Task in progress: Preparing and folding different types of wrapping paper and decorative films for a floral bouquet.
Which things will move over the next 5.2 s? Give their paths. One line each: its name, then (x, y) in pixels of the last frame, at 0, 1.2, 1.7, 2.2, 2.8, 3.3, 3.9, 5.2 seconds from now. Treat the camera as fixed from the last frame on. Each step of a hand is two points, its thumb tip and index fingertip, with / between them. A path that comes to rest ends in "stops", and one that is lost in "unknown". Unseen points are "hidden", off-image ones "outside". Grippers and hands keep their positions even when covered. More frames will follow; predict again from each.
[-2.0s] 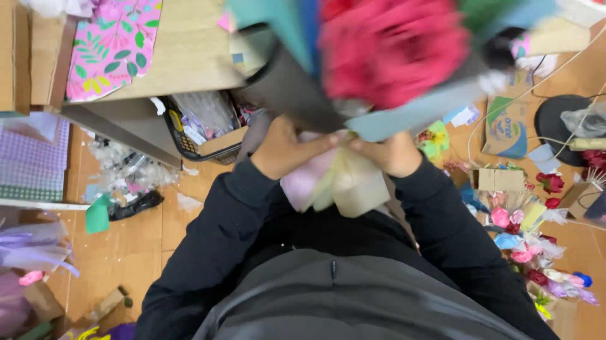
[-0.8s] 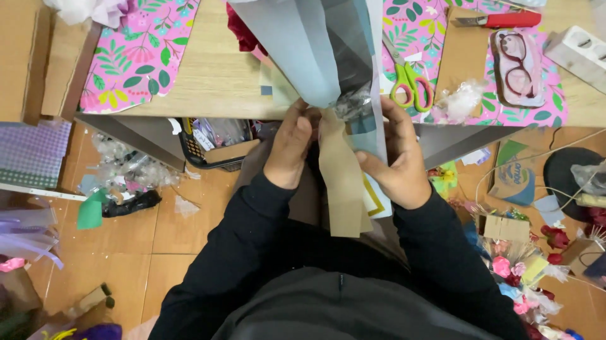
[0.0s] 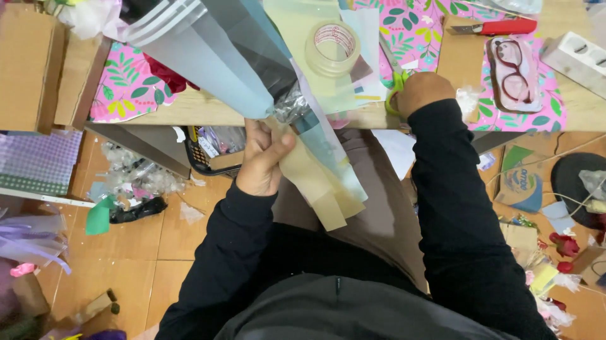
red flower bouquet in blue and black wrap: (251, 71) (304, 93) (319, 100) (321, 99) (326, 104) (323, 113) (319, 108) (297, 109)
green-handled scissors: (399, 76) (382, 229) (379, 229) (382, 233) (385, 223) (388, 223) (380, 218) (382, 228)
bunch of cream and pink wrapping sheets: (312, 175) (325, 194) (334, 202) (337, 205) (333, 209) (322, 220) (316, 215) (312, 211)
left hand: (295, 137)/(265, 94) (323, 154)/(237, 99) (329, 160)/(249, 100) (333, 167)/(263, 99) (334, 178)/(287, 108) (325, 185)/(274, 118) (323, 184)/(286, 118) (301, 145)/(267, 99)
right hand: (401, 92)/(416, 94) (428, 279)/(382, 249) (420, 275)/(369, 252) (426, 283)/(374, 256) (423, 275)/(394, 243) (417, 272)/(397, 236) (413, 267)/(388, 230) (423, 272)/(387, 250)

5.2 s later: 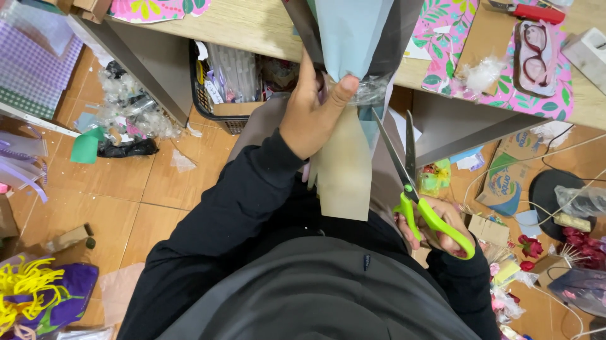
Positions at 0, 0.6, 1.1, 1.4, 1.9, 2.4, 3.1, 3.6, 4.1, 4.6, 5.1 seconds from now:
red flower bouquet in blue and black wrap: (352, 45) (350, 44) (352, 44) (351, 45) (347, 43) (351, 47) (354, 46) (349, 45) (357, 48) (363, 52) (365, 52)
green-handled scissors: (410, 192) (412, 192) (408, 189) (407, 189) (403, 193) (403, 191) (402, 190) (392, 188) (391, 186) (385, 182) (382, 187)
bunch of cream and pink wrapping sheets: (343, 162) (341, 160) (343, 160) (343, 159) (343, 158) (345, 161) (348, 159) (354, 161) (358, 164) (352, 171) (354, 170)
left hand: (351, 85)/(317, 30) (349, 84)/(307, 26) (352, 84)/(302, 27) (351, 83)/(301, 27) (348, 82)/(305, 27) (354, 86)/(309, 29) (356, 84)/(308, 29) (352, 83)/(319, 32) (358, 87)/(322, 35) (358, 91)/(328, 41) (348, 85)/(328, 37)
right hand: (446, 240)/(403, 219) (450, 244)/(401, 218) (444, 240)/(402, 219) (445, 240)/(401, 218) (438, 243)/(399, 218) (441, 240)/(396, 217) (442, 240)/(397, 215) (411, 241)/(388, 206) (404, 238)/(388, 202) (396, 232)/(384, 206) (385, 222)/(375, 206)

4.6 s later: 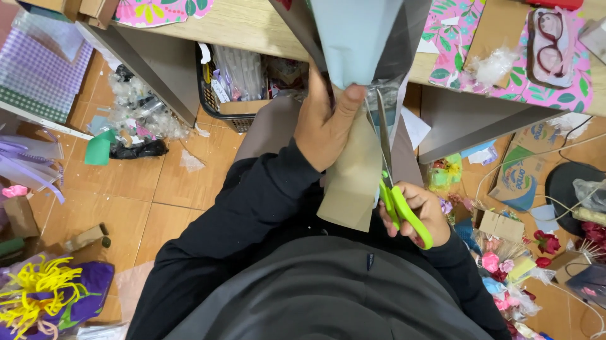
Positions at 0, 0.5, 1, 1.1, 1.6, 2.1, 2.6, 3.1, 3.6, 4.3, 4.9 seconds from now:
red flower bouquet in blue and black wrap: (360, 49) (362, 50) (363, 53) (365, 51) (366, 51) (372, 55) (279, 27) (330, 39) (411, 45) (438, 59) (449, 65)
green-handled scissors: (388, 179) (385, 185) (384, 185) (384, 178) (385, 179) (386, 177) (440, 69) (446, 33) stops
bunch of cream and pink wrapping sheets: (353, 170) (354, 168) (356, 169) (354, 166) (355, 166) (353, 165) (321, 137) (348, 157) (379, 168) (368, 148) (357, 138)
left hand: (356, 89)/(325, 40) (346, 83)/(324, 36) (355, 88)/(326, 40) (354, 89)/(320, 40) (357, 90)/(323, 42) (356, 90)/(319, 44) (282, 58)/(267, 25) (330, 83)/(322, 51) (376, 110)/(334, 50) (376, 106)/(378, 103) (338, 89)/(344, 92)
right hand: (401, 231)/(388, 204) (390, 220)/(380, 204) (388, 221)/(382, 207) (389, 218)/(385, 206) (389, 219)/(382, 204) (392, 219)/(387, 207) (435, 108)/(447, 103) (390, 90)/(412, 40) (406, 117)/(450, 62) (413, 117)/(484, 65) (475, 129)/(473, 92)

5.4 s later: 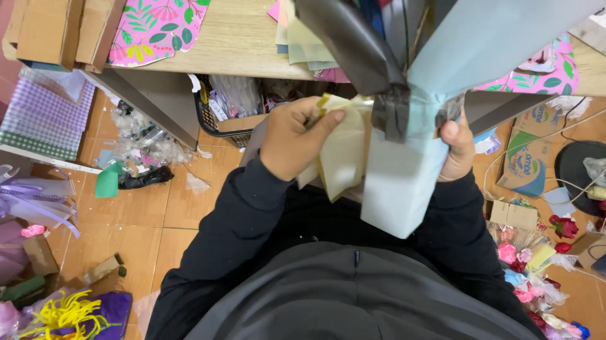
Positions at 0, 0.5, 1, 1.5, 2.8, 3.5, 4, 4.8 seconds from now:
red flower bouquet in blue and black wrap: (417, 71) (422, 74) (451, 78) (407, 66) (322, 74) (294, 67) (198, 29) (222, 17)
bunch of cream and pink wrapping sheets: (341, 146) (324, 165) (322, 171) (331, 135) (374, 156) (439, 84) (499, 110) (434, 156)
left hand: (341, 116)/(338, 113) (321, 118)/(321, 115) (321, 123)/(319, 122) (327, 146)/(318, 79) (320, 121)/(322, 116) (297, 126)/(306, 102) (215, 8)/outside (451, 138)/(483, 82)
right hand: (446, 128)/(447, 84) (478, 114)/(405, 87) (456, 100)/(416, 67) (422, 154)/(440, 82) (390, 133)/(392, 138) (504, 94)/(506, 96) outside/(590, 122) (509, 134)/(489, 117)

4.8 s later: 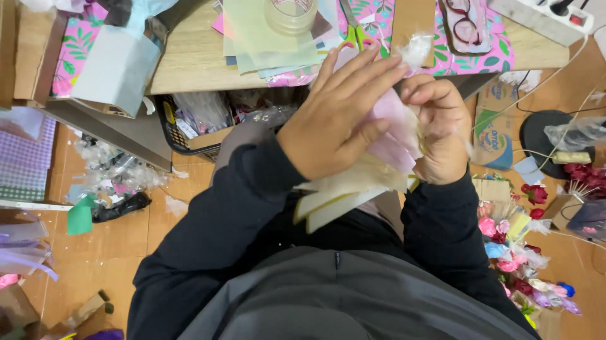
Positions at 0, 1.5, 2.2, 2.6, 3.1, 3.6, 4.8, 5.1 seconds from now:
bunch of cream and pink wrapping sheets: (374, 146) (354, 142) (340, 114) (323, 105) (338, 100) (342, 115) (340, 142) (348, 156)
left hand: (385, 127)/(400, 71) (346, 127)/(350, 125) (349, 127)/(355, 123) (364, 139)/(364, 113) (354, 137)/(356, 118) (339, 130)/(343, 131) (324, 134)/(331, 139) (314, 136)/(320, 133)
right hand: (434, 116)/(419, 102) (360, 123)/(373, 111) (374, 126)/(375, 118) (369, 135)/(370, 135) (378, 132)/(379, 131) (374, 134)/(377, 136) (377, 136)/(382, 130) (396, 176)/(396, 101)

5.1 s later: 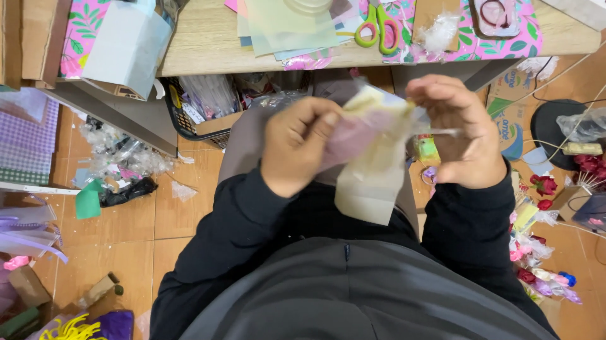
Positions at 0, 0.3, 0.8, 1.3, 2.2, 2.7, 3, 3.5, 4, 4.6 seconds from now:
bunch of cream and pink wrapping sheets: (369, 146) (366, 154) (358, 149) (355, 140) (329, 90) (312, 82) (305, 90) (310, 95) (308, 98) (299, 116)
left hand: (334, 124)/(341, 120) (328, 111)/(336, 107) (322, 92)/(331, 93) (286, 94)/(293, 66) (371, 130)/(374, 119) (362, 120)/(358, 121) (371, 124)/(357, 120) (370, 128)/(357, 116) (362, 134)/(352, 122) (295, 118)/(256, 106)
right hand: (420, 169)/(426, 88) (409, 165)/(413, 85) (408, 122)/(411, 103) (426, 101)/(436, 96) (390, 125)/(394, 129) (370, 135)/(390, 111) (374, 121)/(382, 117) (393, 120)/(394, 121) (400, 117)/(397, 116) (384, 118)/(393, 121)

